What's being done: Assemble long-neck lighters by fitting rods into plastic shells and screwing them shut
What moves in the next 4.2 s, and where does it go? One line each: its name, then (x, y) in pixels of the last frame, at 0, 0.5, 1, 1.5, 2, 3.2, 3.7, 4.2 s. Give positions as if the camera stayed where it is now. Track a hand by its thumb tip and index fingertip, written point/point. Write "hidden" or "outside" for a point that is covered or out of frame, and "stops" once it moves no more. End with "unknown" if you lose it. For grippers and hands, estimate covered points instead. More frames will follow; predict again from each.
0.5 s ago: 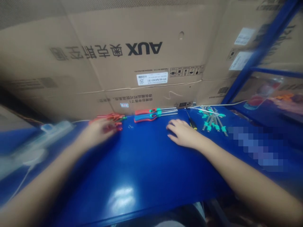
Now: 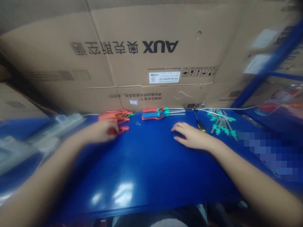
red plastic lighter shell body: (116, 131) (149, 151) (155, 145) (156, 141) (156, 142) (155, 140) (157, 138) (156, 137)
red plastic lighter shell cover: (116, 132) (148, 153) (154, 147) (158, 145) (163, 153) (158, 151) (159, 148) (159, 148)
left hand: (117, 136)/(117, 135) (152, 157)/(157, 152) (148, 153)/(155, 140) (149, 150)/(154, 137) (149, 148)/(153, 134) (147, 149)/(157, 143) (148, 149)/(155, 143) (151, 156)/(158, 147)
right hand: (175, 138)/(171, 133) (162, 155)/(162, 155) (173, 143)/(171, 143) (175, 138)/(174, 139) (181, 146)/(183, 149) (168, 147)/(166, 145) (179, 126)/(178, 126) (216, 117)/(216, 115)

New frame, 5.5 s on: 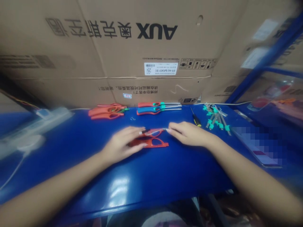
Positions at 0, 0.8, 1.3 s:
metal rod with teal collar and thin tube: (168, 131) (163, 135) (163, 133)
right hand: (167, 132)/(175, 136) (166, 136)/(164, 140) (167, 134)/(161, 136)

